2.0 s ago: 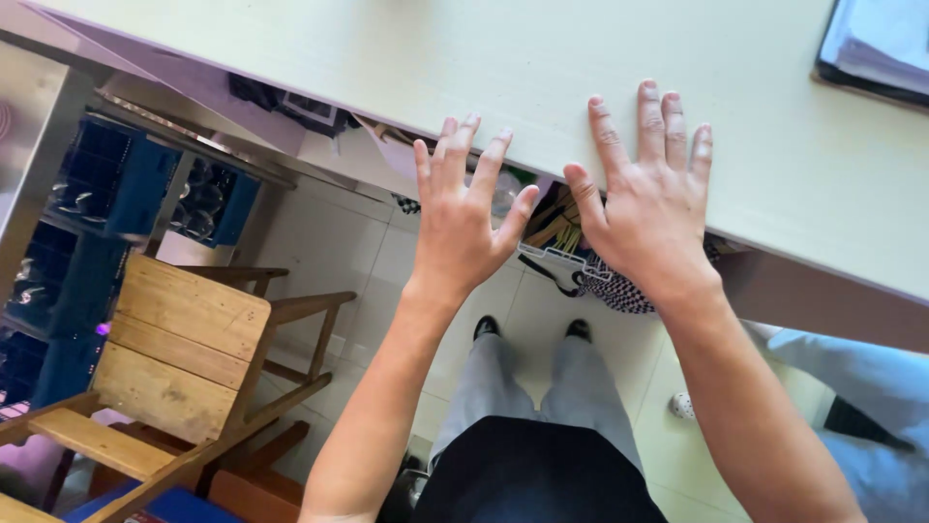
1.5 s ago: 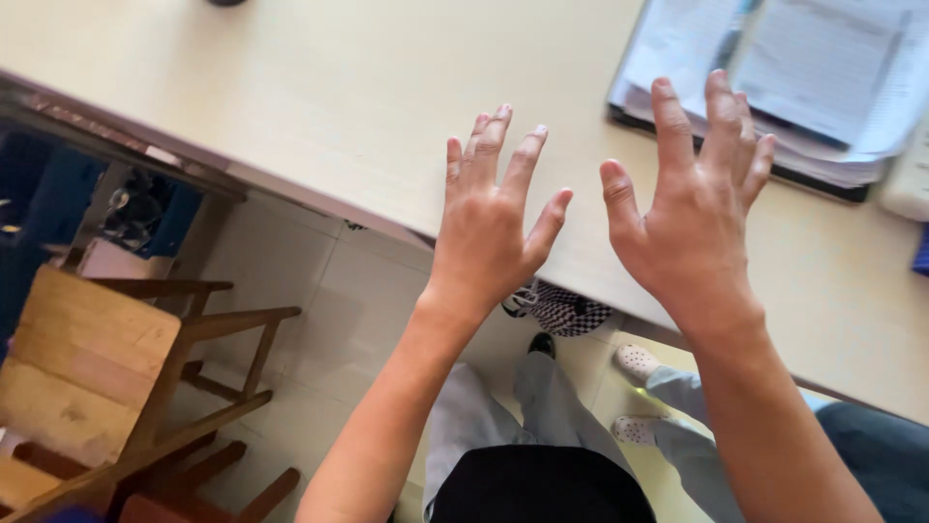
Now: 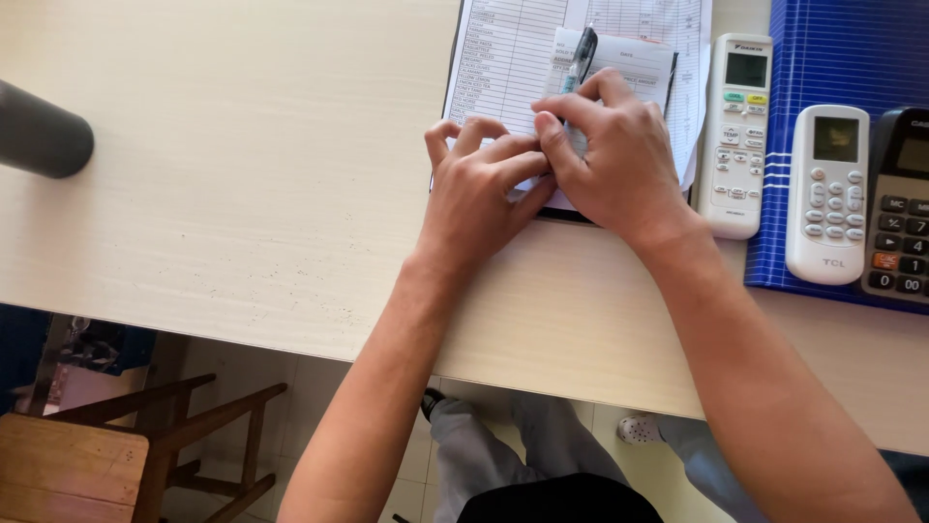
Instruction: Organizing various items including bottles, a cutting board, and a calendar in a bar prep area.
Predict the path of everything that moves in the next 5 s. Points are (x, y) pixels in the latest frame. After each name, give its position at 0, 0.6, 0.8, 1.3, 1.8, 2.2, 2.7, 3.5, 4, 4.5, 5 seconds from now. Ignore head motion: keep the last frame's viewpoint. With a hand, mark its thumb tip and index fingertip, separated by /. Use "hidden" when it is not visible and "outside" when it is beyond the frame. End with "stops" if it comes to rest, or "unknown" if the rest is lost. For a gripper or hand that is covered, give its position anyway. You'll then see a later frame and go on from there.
black clipboard with papers: (573, 80) (573, 80) (576, 81) (577, 75) (470, 92) (399, 111) (383, 122) (365, 109) (330, 101) stops
black and clear pen: (578, 70) (697, 36) (693, 24) (634, 61) (505, 49) (465, 50) (487, 55) (438, 65) (410, 76) (445, 104) (794, 98)
small white receipt pad: (621, 73) (621, 73) (621, 73) (621, 73) (621, 73) (621, 73) (621, 73) (621, 73) (621, 73) (412, 187) (636, 194)
white Daikin remote with green and yellow buttons: (737, 135) (737, 135) (737, 135) (737, 135) (630, 153) (669, 148) (723, 140) stops
left hand: (555, 177)/(553, 166) (522, 134)/(464, 92) (506, 106)/(447, 120) (483, 121)/(459, 131) (363, 133)/(352, 138) (279, 148)/(272, 135) (271, 160)/(269, 136) (289, 174)/(254, 124) (304, 164)/(272, 100) (387, 175)/(366, 130) (601, 126)/(595, 131)
right hand: (545, 119)/(542, 105) (682, 97)/(676, 68) (678, 101)/(669, 74) (640, 112)/(627, 95) (534, 111)/(523, 109) (500, 104)/(486, 110) (495, 113)/(489, 85) (420, 147)/(441, 94) (413, 140)/(418, 124) (440, 171)/(438, 153) (728, 179)/(726, 143)

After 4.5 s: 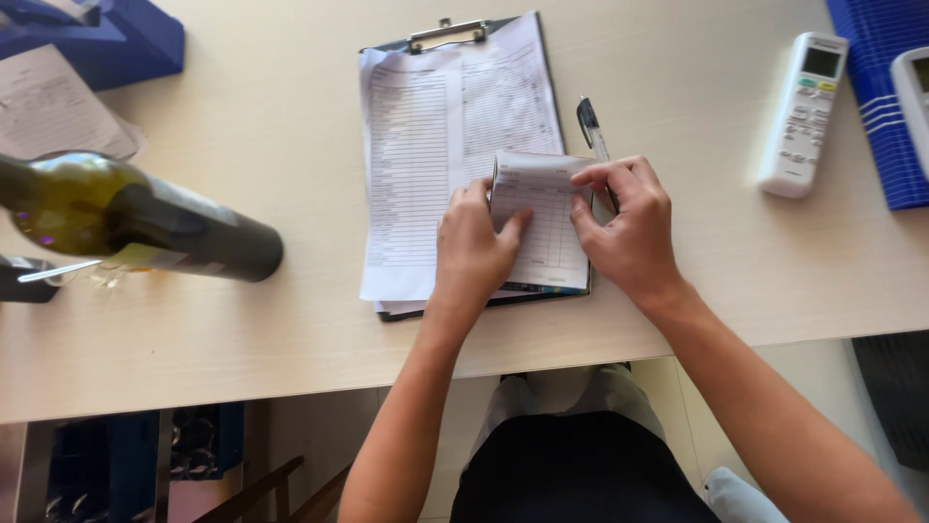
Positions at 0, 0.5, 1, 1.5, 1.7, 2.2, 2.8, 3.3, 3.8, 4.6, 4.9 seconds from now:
black and clear pen: (597, 142) (894, 72) (895, 93) (869, 103) (886, 95) (891, 94) (906, 89) (905, 90) (761, 115) (662, 246) (538, 473)
small white receipt pad: (543, 218) (735, 178) (707, 172) (674, 176) (688, 175) (688, 175) (713, 177) (787, 125) (786, 153) stops
white Daikin remote with green and yellow buttons: (803, 115) (803, 115) (803, 115) (798, 114) (801, 115) (785, 114) (797, 122) (792, 114) (669, 144) (640, 173) (640, 173)
left hand: (526, 213)/(493, 182) (723, 126)/(706, 132) (691, 125)/(663, 119) (676, 178)/(644, 139) (683, 181)/(659, 150) (696, 172)/(677, 140) (713, 181)/(686, 147) (729, 172)/(727, 125) (668, 159)/(632, 133) (632, 233)/(601, 209) (491, 475)/(456, 442)
right hand: (578, 197)/(577, 183) (847, 140)/(843, 113) (810, 172)/(813, 136) (778, 170)/(789, 138) (809, 164)/(796, 140) (778, 172)/(817, 123) (793, 177)/(832, 144) (784, 172)/(827, 147) (677, 200)/(709, 174) (682, 280)/(667, 291) (576, 458)/(544, 438)

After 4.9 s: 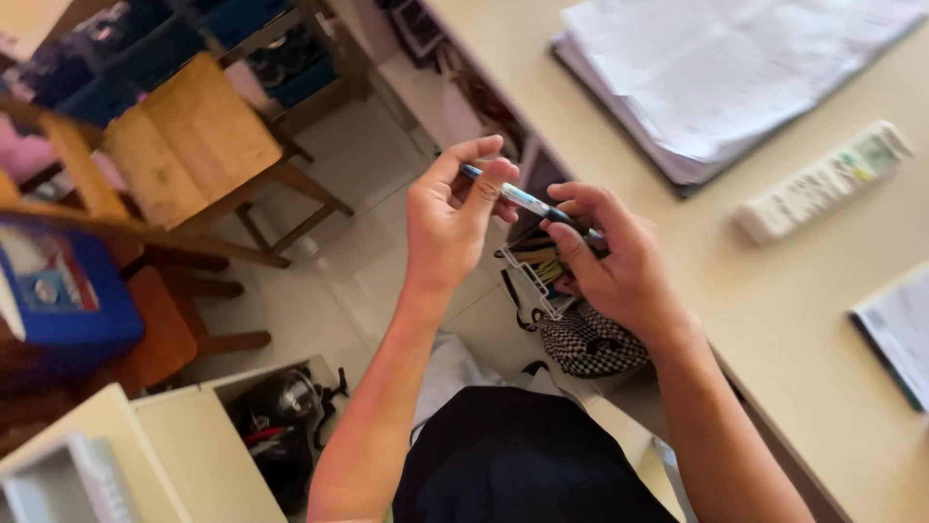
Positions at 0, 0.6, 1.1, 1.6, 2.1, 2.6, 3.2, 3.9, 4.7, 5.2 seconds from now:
black and clear pen: (528, 202) (175, 198) (137, 108) outside outside outside outside outside outside hidden
left hand: (503, 167)/(500, 141) (147, 204)/(169, 199) (114, 111)/(119, 113) outside outside outside outside outside outside outside
right hand: (555, 231)/(555, 197) (198, 195)/(185, 179) (156, 111)/(147, 92) outside outside outside outside outside outside outside

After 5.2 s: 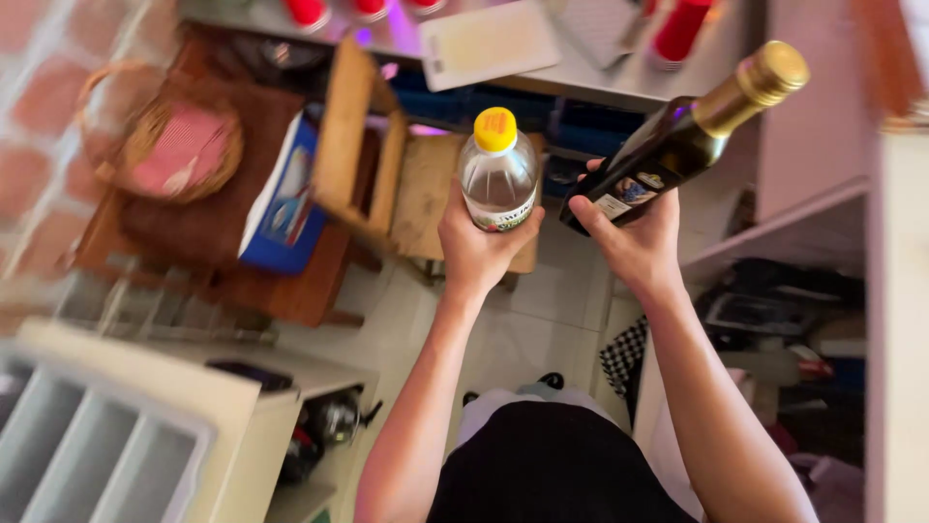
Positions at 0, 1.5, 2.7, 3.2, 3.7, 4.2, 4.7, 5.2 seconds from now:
clear vinegar bottle with yellow cap: (498, 177) outside outside outside outside outside outside outside
dark oil bottle with gold cap: (668, 153) outside outside outside outside outside outside outside
left hand: (539, 210)/(490, 176) outside outside outside outside outside outside outside
right hand: (577, 203)/(612, 163) outside outside outside outside outside outside outside

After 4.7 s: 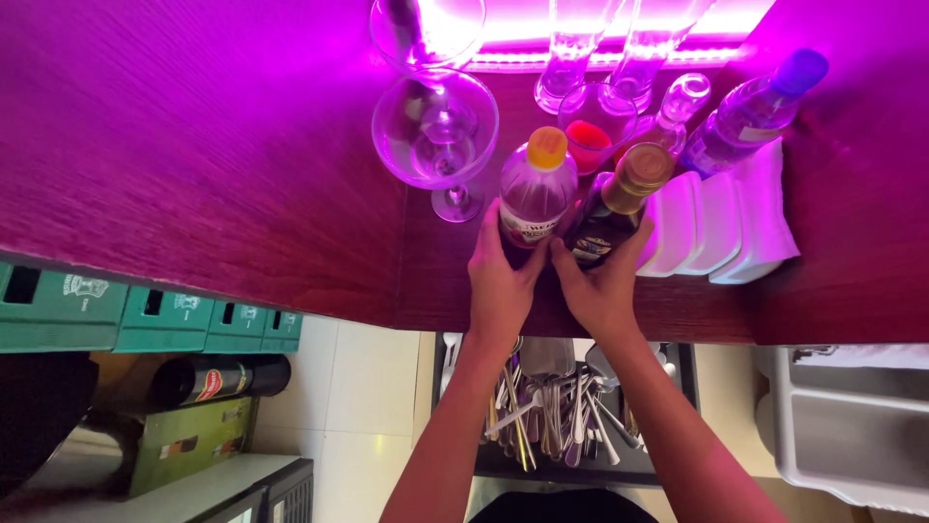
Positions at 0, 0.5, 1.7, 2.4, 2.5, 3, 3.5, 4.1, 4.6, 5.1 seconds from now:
clear vinegar bottle with yellow cap: (536, 190) (538, 145) (519, 120) stops
dark oil bottle with gold cap: (613, 211) (603, 201) (615, 207) (595, 193) (593, 195) (580, 188) (582, 186) (615, 185) (607, 215) (607, 215)
left hand: (549, 239)/(497, 196) (552, 198)/(502, 154) (538, 170)/(486, 128) (549, 235)/(550, 196) (555, 246)/(551, 197) (555, 241)/(542, 192) (557, 239)/(546, 195) (573, 243)/(564, 211) (584, 294)/(583, 278) (610, 340)/(606, 324)
right hand: (559, 245)/(637, 199) (553, 235)/(633, 191) (564, 238)/(611, 207) (574, 240)/(628, 190) (582, 236)/(619, 186) (582, 232)/(589, 196) (584, 238)/(590, 221) (597, 255)/(615, 230) (618, 309)/(624, 285) (624, 360)/(623, 334)

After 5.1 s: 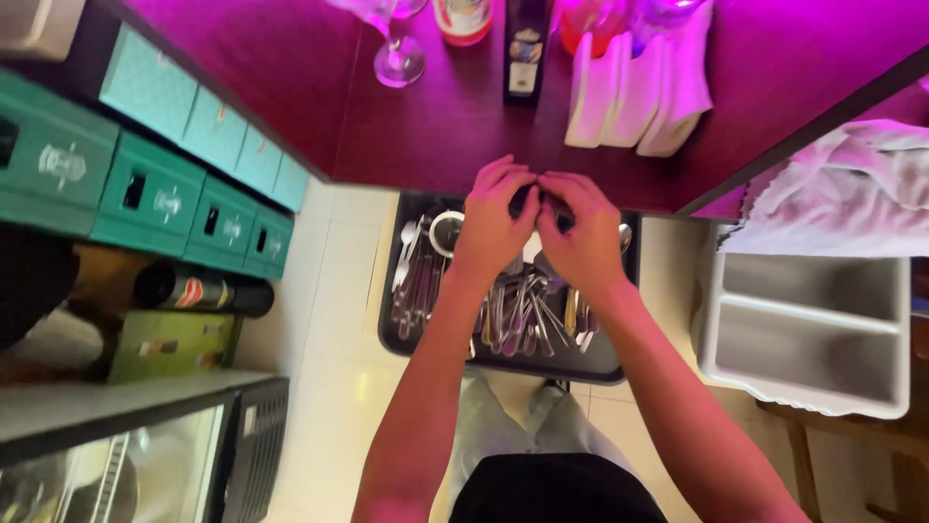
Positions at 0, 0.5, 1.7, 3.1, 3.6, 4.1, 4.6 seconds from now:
pale cloth with zigzag edge: (839, 196) (839, 196) (918, 193) (679, 264) (499, 275) (493, 248) (500, 265)
left hand: (534, 191)/(532, 176) (532, 194)/(534, 180) (718, 210)/(728, 195) (642, 224)/(650, 204) (484, 268)/(483, 229) (438, 229)/(455, 222) (459, 222)/(477, 221)
right hand: (542, 204)/(542, 177) (551, 209)/(549, 182) (796, 221)/(809, 195) (688, 273)/(694, 251) (519, 287)/(509, 267) (547, 265)/(549, 242) (570, 255)/(570, 226)

